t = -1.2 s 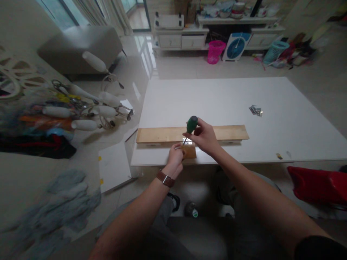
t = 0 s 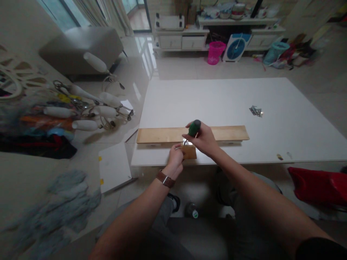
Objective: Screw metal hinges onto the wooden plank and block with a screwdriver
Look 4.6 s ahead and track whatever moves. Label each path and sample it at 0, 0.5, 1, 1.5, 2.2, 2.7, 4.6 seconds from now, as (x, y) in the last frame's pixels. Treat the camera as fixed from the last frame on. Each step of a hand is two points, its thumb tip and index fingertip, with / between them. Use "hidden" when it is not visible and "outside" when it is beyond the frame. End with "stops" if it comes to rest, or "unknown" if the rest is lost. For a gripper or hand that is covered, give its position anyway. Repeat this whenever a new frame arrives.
green-handled screwdriver: (193, 130) (188, 127) (192, 127) (190, 127) (189, 128) (192, 129) (214, 121)
left hand: (187, 151)/(182, 145) (185, 154)/(181, 145) (185, 153)/(181, 145) (185, 153)/(181, 145) (186, 153)/(181, 145) (186, 153)/(181, 145) (180, 144)/(173, 141)
right hand: (184, 136)/(187, 131) (186, 137)/(186, 130) (187, 135)/(185, 127) (185, 136)/(186, 128) (186, 137)/(183, 130) (185, 136)/(186, 131) (203, 122)/(206, 120)

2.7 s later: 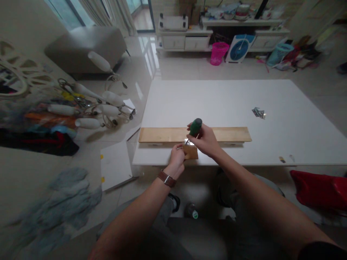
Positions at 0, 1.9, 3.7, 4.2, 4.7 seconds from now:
green-handled screwdriver: (195, 129) (216, 121) (279, 175) (225, 121) (208, 130)
left hand: (187, 153)/(183, 145) (182, 144)/(175, 141) (246, 256)/(251, 247) (187, 156)/(186, 155) unknown
right hand: (187, 136)/(188, 131) (206, 122)/(209, 121) (269, 181)/(270, 160) (217, 121)/(222, 111) (202, 132)/(205, 119)

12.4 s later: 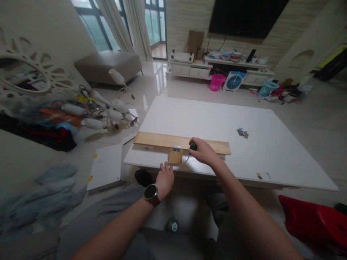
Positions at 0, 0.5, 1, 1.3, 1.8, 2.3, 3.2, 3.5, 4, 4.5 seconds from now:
green-handled screwdriver: (192, 147) (193, 147) (193, 146) (195, 138) (193, 136) (191, 135) (184, 134) (185, 135) stops
left hand: (169, 186)/(172, 166) (169, 186)/(172, 166) (178, 173)/(171, 167) (177, 164)/(171, 160) (174, 164)/(168, 160) (171, 144)/(163, 136) (181, 142)/(186, 131) (184, 141)/(188, 130) (186, 139)/(192, 127) (185, 137)/(188, 129)
right hand: (189, 149)/(189, 147) (189, 150)/(189, 147) (192, 150)/(190, 143) (192, 141)/(194, 133) (191, 138)/(195, 130) (189, 137)/(192, 130) (182, 138)/(184, 131) (181, 137)/(186, 130) (183, 134)/(190, 127) (185, 134)/(188, 128)

